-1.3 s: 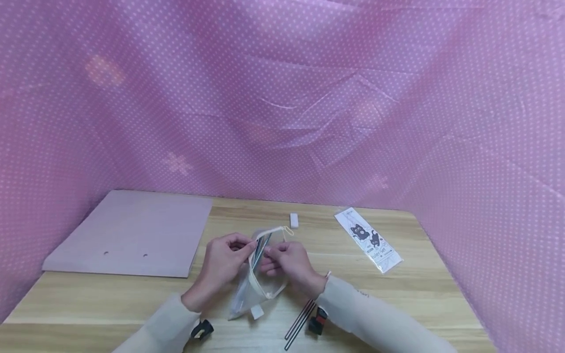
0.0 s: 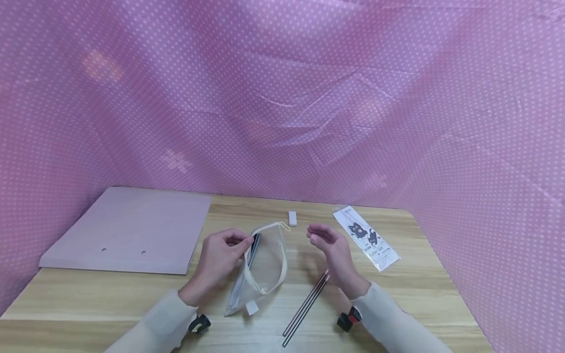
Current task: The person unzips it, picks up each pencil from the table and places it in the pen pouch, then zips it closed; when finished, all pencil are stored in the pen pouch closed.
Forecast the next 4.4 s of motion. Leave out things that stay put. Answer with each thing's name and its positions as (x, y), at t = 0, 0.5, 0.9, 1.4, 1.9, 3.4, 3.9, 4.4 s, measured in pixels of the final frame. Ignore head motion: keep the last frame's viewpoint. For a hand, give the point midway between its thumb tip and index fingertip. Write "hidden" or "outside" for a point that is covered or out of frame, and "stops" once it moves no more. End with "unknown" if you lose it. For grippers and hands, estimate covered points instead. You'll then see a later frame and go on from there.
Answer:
red striped pencil: (305, 303) (305, 303) (305, 303) (307, 305) (308, 301) (310, 244) (309, 225) (289, 237)
right hand: (306, 232) (291, 282) (294, 314) (301, 306) (301, 304) (306, 225) (315, 212) (295, 224)

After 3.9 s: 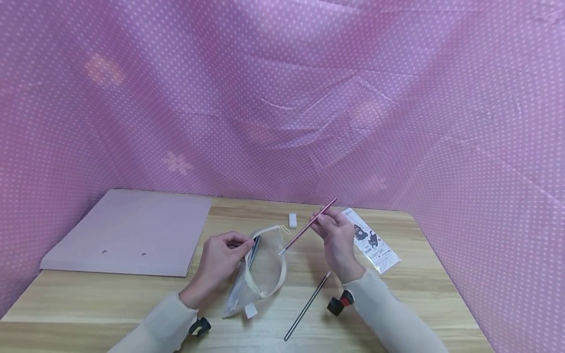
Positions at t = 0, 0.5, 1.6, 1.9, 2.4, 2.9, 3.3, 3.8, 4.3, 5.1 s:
red striped pencil: (308, 227) (288, 238) (269, 250) (266, 252) (263, 254) (253, 264) hidden hidden hidden hidden
black striped pencil: (307, 306) (307, 306) (307, 306) (307, 306) (307, 306) (307, 306) (307, 306) (307, 306) (307, 306) (306, 320)
right hand: (315, 213) (294, 226) (270, 242) (264, 248) (260, 251) (258, 250) (267, 244) (301, 230) (288, 287) (301, 317)

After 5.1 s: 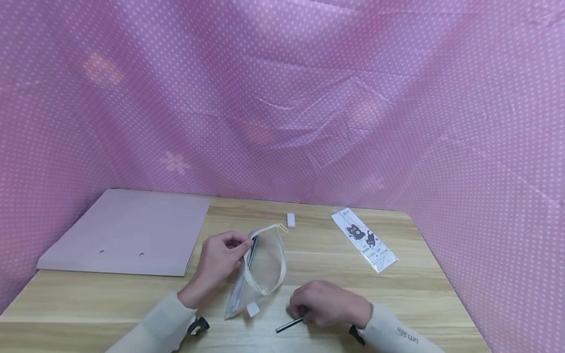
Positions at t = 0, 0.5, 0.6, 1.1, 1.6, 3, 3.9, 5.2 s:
black striped pencil: (305, 318) (298, 314) (297, 310) (302, 253) (295, 226) (265, 248) (253, 260) hidden
right hand: (299, 316) (292, 315) (291, 309) (297, 240) (301, 216) (261, 247) (258, 250) (276, 227)

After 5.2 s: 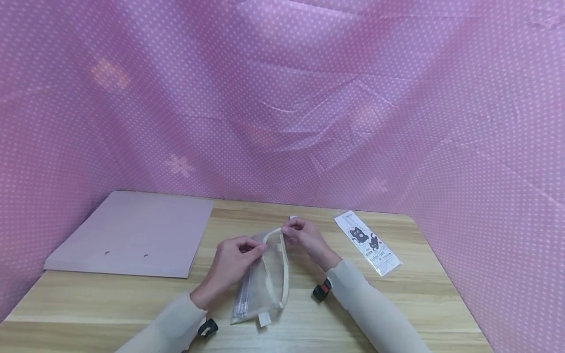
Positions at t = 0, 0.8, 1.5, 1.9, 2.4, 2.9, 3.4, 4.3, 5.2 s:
translucent mesh zip pouch: (262, 278) (267, 289) (269, 291) (269, 289) (268, 283) (267, 281) (265, 275) (263, 265) (268, 290)
left hand: (259, 247) (270, 227) (267, 231) (265, 229) (258, 225) (255, 223) (249, 220) (236, 215) (224, 262)
right hand: (279, 229) (273, 227) (272, 230) (271, 234) (271, 243) (274, 251) (279, 261) (298, 268) (309, 263)

